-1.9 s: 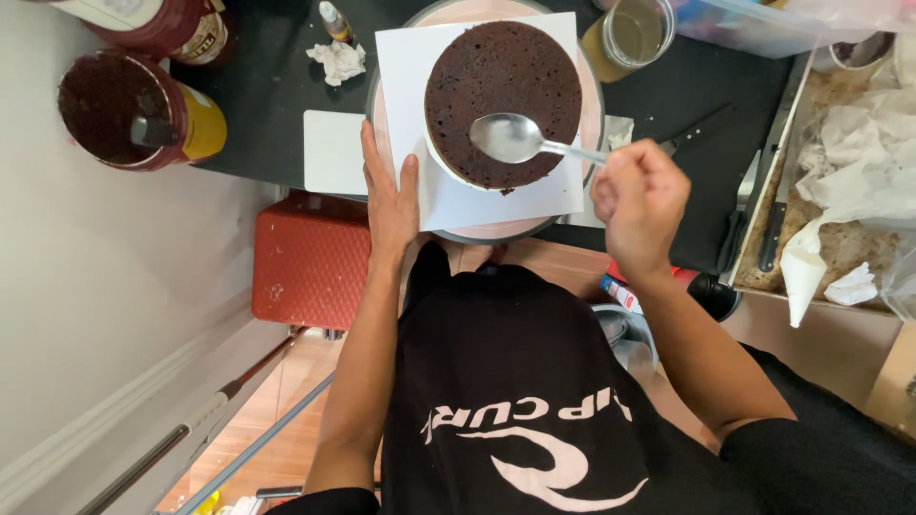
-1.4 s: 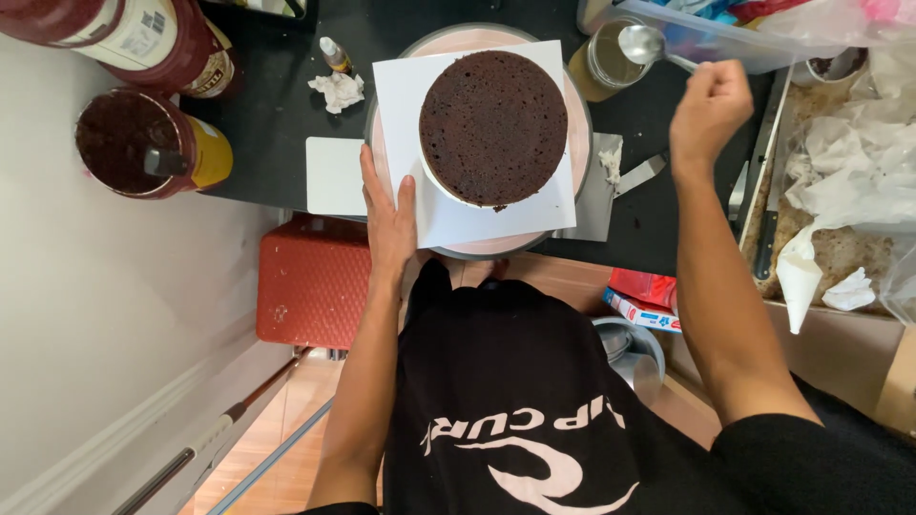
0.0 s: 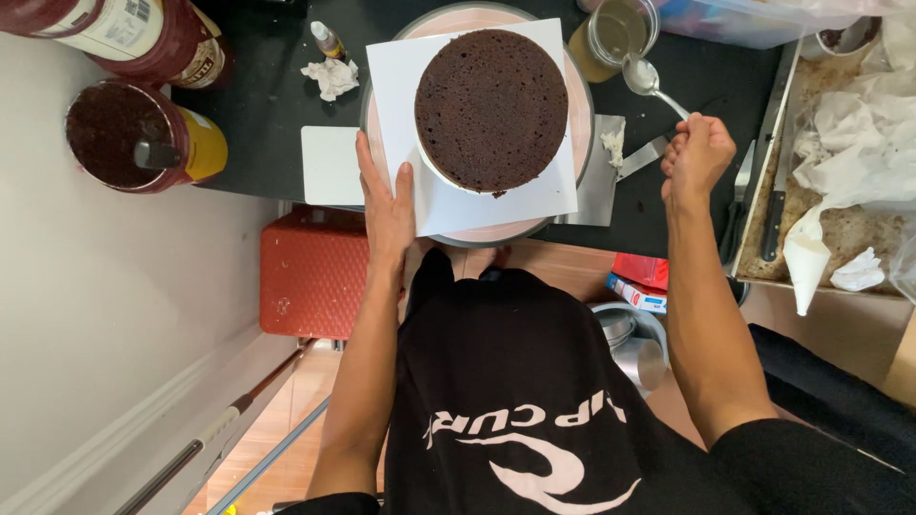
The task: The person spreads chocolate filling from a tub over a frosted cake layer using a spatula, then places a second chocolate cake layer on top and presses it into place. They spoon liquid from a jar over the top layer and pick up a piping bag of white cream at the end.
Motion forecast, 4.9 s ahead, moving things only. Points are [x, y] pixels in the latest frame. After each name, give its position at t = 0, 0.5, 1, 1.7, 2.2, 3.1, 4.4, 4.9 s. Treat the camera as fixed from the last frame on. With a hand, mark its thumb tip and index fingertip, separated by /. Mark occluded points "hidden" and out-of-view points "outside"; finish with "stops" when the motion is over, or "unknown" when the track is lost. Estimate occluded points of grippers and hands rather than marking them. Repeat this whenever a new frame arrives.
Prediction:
metal spoon: [660, 94] [661, 97] [618, 105] [562, 144] [588, 142] [588, 65] [524, 44] [569, 37]
right hand: [696, 111]/[687, 129] [705, 119]/[694, 139] [687, 124]/[675, 147] [632, 162]/[622, 183] [658, 165]/[646, 183] [651, 95]/[643, 115] [576, 81]/[576, 90] [640, 60]/[629, 81]

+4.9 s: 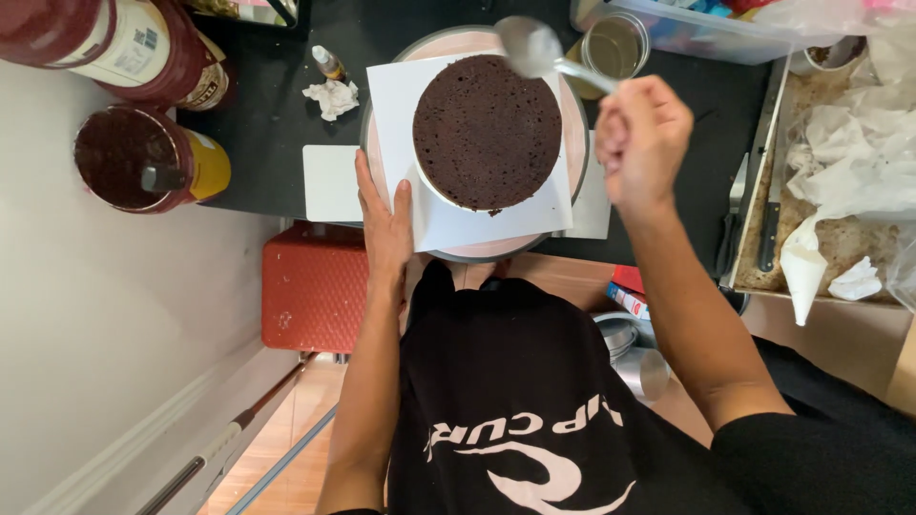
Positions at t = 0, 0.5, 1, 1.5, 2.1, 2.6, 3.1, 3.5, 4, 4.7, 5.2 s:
metal spoon: [561, 64] [632, 66] hidden hidden hidden hidden hidden hidden hidden hidden hidden
piping bag of white cream: [803, 260] [803, 260] [803, 260] [829, 255] [890, 288] outside outside [785, 254] [757, 212] [711, 177] [673, 187]
chocolate layer cake on white board: [485, 134] [485, 134] [485, 134] [485, 134] [485, 134] [485, 134] [485, 134] [485, 134] [504, 130] [517, 126] [512, 129]
round cake turntable: [475, 143] [475, 143] [475, 143] [475, 143] [475, 143] [475, 143] [475, 143] [475, 143] [491, 145] stops
left hand: [404, 177]/[357, 150] [404, 174]/[364, 144] [379, 237]/[391, 238] [540, 305]/[518, 322] outside/[892, 251] outside outside [534, 220]/[522, 178] [369, 206]/[409, 202] [433, 248]/[448, 244] [407, 233]/[434, 225]
right hand: [630, 85]/[621, 105] [663, 57]/[660, 79] [768, 174]/[739, 197] [809, 275]/[855, 258] [823, 316]/[869, 274] [829, 257]/[807, 245] [781, 244]/[781, 196] [828, 222]/[784, 210] [881, 199]/[803, 224] [806, 152]/[757, 181] [743, 175]/[711, 198]

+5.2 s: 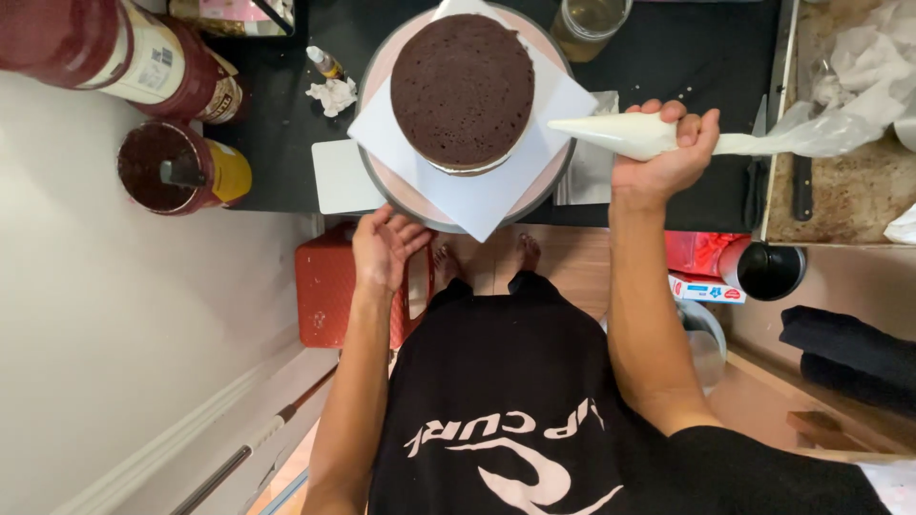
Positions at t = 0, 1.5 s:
piping bag of white cream: [641, 136] [618, 142]
right hand: [720, 115]/[686, 144] [691, 117]/[665, 149]

